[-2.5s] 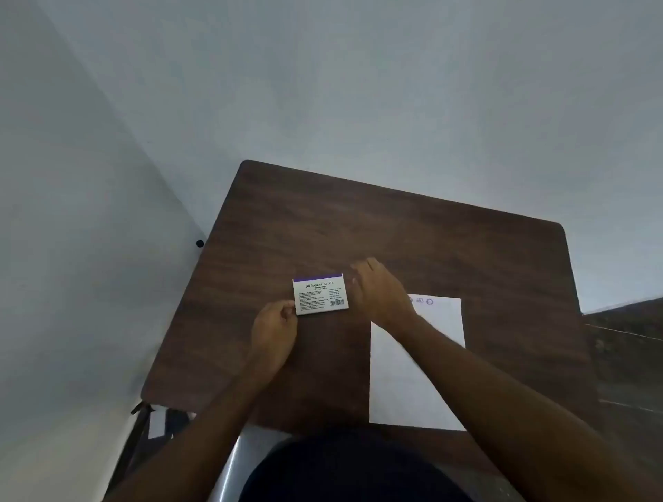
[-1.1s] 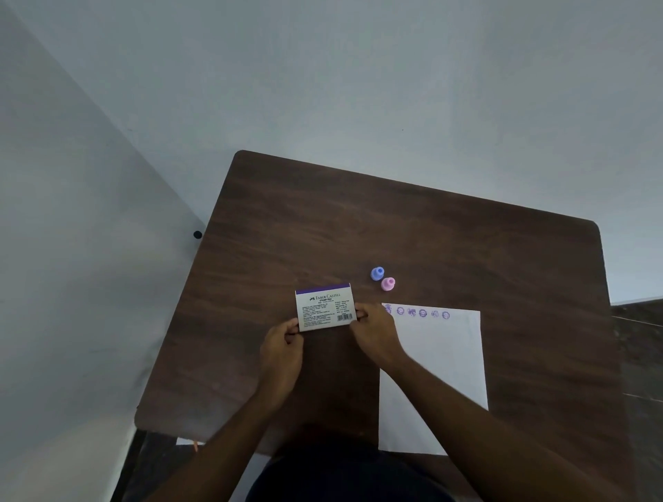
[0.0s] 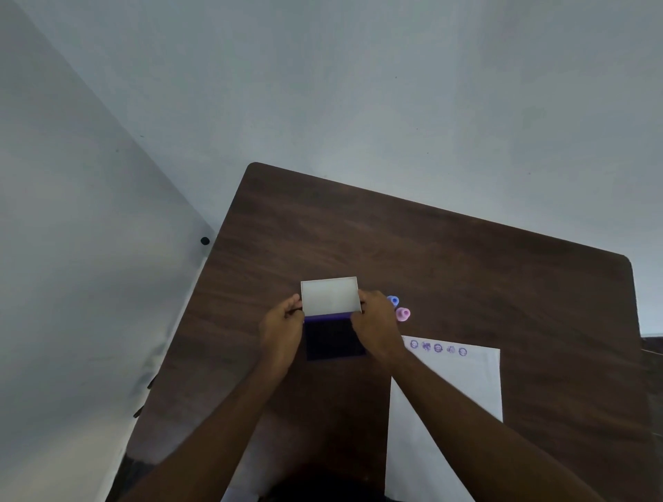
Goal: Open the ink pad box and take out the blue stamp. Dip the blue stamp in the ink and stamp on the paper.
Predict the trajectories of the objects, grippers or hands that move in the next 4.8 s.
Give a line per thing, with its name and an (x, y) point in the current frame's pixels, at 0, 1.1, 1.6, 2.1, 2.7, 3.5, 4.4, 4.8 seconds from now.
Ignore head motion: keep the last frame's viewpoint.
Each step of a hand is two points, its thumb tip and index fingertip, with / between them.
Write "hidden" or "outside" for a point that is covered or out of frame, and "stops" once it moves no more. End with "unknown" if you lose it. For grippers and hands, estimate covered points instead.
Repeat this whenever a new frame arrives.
blue stamp: (394, 301) (388, 303) (390, 300) (383, 300) (385, 300) (341, 312) (333, 312) (353, 308)
round blue stamp cap: hidden hidden (380, 300) (374, 299) (370, 298) (284, 344) (279, 341) (279, 341)
left hand: (299, 313)/(295, 295) (303, 311)/(303, 297) (345, 306)/(353, 298) (371, 301)/(371, 294) (369, 302)/(369, 289) (289, 352)/(283, 334) (285, 351)/(276, 328) (334, 332)/(324, 301)
right hand: (356, 310)/(353, 298) (385, 300)/(388, 296) (385, 300)/(386, 296) (377, 303)/(380, 292) (381, 302)/(382, 291) (343, 316)/(340, 306) (336, 318)/(332, 306) (362, 314)/(346, 304)

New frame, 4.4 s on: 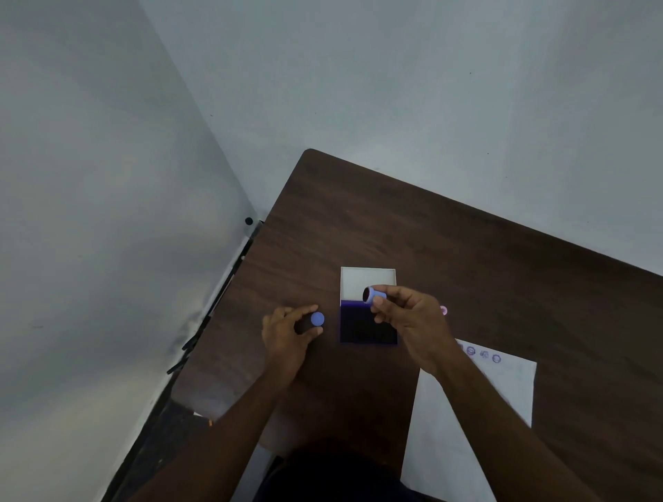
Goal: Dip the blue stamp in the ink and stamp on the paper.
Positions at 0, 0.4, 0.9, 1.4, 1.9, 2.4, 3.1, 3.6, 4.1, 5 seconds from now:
blue stamp: (374, 296) (396, 293) (422, 294) (424, 295) (409, 301) (386, 325) (384, 327) (384, 327) (384, 326) (514, 370)
left hand: (321, 329)/(314, 306) (376, 313)/(370, 282) (422, 311)/(401, 279) (425, 310)/(412, 276) (403, 317)/(393, 287) (369, 355)/(357, 305) (370, 350)/(362, 300) (366, 350)/(359, 303) (369, 353)/(365, 302) (500, 379)/(496, 344)
right hand: (377, 302)/(373, 291) (405, 300)/(389, 289) (425, 299)/(404, 284) (428, 298)/(402, 283) (418, 304)/(400, 298) (384, 328)/(388, 328) (378, 331)/(385, 324) (378, 332)/(386, 324) (378, 332)/(388, 324) (507, 374)/(512, 376)

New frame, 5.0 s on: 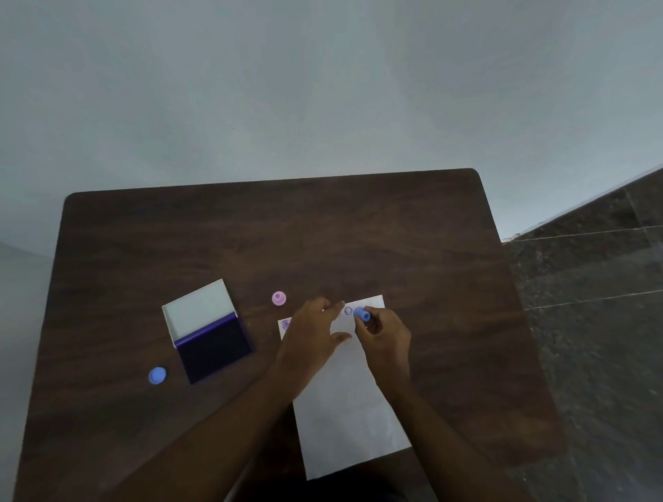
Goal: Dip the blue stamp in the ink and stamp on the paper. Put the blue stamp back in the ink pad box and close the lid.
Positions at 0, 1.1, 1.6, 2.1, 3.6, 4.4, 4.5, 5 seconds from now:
blue stamp: (363, 314) (362, 308) (361, 306) (361, 307) (329, 319) (210, 346) (201, 349) (200, 353)
left hand: (351, 330)/(340, 299) (348, 331)/(338, 299) (347, 332)/(337, 302) (346, 333)/(337, 301) (314, 329)/(301, 312) (165, 395)/(153, 376) (158, 394)/(138, 378) (166, 382)/(153, 369)
right hand: (357, 321)/(364, 319) (359, 312)/(366, 310) (357, 309)/(360, 307) (354, 309)/(361, 311) (327, 318)/(329, 319) (203, 349)/(209, 340) (197, 351)/(200, 342) (193, 358)/(200, 346)

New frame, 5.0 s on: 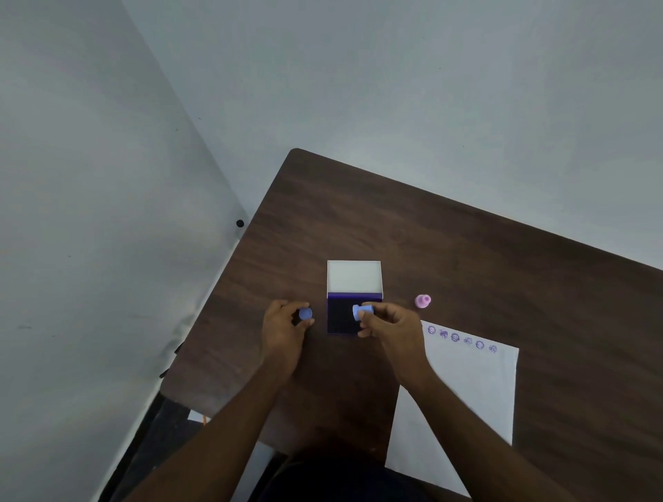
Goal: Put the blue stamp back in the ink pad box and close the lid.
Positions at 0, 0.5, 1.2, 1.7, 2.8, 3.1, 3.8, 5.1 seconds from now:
blue stamp: (363, 312) (360, 310) (360, 311) (362, 308) (372, 309) (379, 301) (419, 284) (417, 287)
round blue stamp cap: (306, 314) (320, 310) (343, 304) (350, 307) (360, 310) (367, 301) hidden hidden
left hand: (312, 320)/(307, 305) (328, 314)/(326, 303) (344, 310)/(343, 299) (350, 311)/(349, 300) (359, 312)/(359, 301) (358, 306)/(357, 297) (406, 289)/(402, 279) (405, 300)/(403, 289)
right hand: (358, 312)/(362, 306) (356, 310)/(360, 303) (356, 312)/(360, 304) (358, 313)/(358, 303) (367, 316)/(371, 304) (375, 305)/(382, 295) (415, 283)/(415, 287) (421, 297)/(425, 303)

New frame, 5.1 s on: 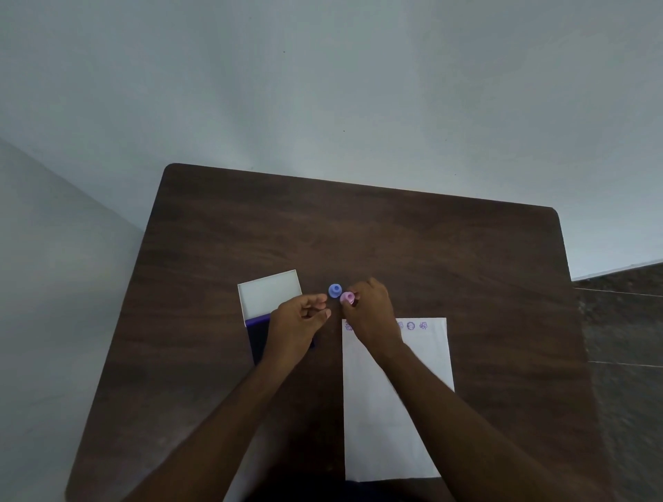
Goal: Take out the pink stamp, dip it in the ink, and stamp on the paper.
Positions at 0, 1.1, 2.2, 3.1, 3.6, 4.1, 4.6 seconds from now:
pink stamp: (348, 298) (338, 307) (273, 329) (286, 318) (295, 313) (298, 313) (298, 330)
round pink stamp cap: hidden (327, 308) (225, 350) (222, 354) stops
left hand: (325, 309)/(322, 296) (329, 308)/(325, 298) (228, 354)/(222, 342) (258, 344)/(254, 328) (297, 325)/(280, 299) (302, 330)/(286, 299) (292, 362)/(267, 317)
right hand: (344, 296)/(350, 300) (332, 304)/(332, 308) (273, 332)/(272, 327) (289, 317)/(275, 319) (295, 314)/(276, 311) (299, 314)/(279, 307) (292, 327)/(298, 330)

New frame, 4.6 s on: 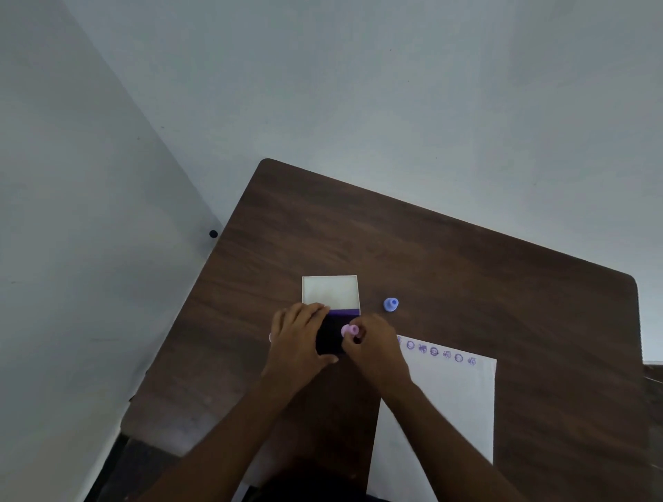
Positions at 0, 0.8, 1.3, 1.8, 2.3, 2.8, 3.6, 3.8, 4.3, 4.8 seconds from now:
pink stamp: (350, 331) (346, 333) (345, 332) (341, 330) (427, 348) (499, 372) (493, 369) (497, 369) (489, 366) (487, 366)
left hand: (339, 359)/(324, 313) (336, 359)/(326, 317) (338, 360)/(327, 319) (333, 362)/(325, 316) (373, 357)/(369, 324) (469, 386)/(466, 356) (464, 388)/(465, 352) stops
right hand: (346, 327)/(349, 332) (337, 341)/(353, 322) (339, 334)/(351, 322) (337, 338)/(347, 325) (430, 343)/(422, 344) (505, 371)/(490, 379) (500, 363)/(487, 376) (510, 363)/(487, 372) (490, 362)/(480, 368) (482, 360)/(476, 367)

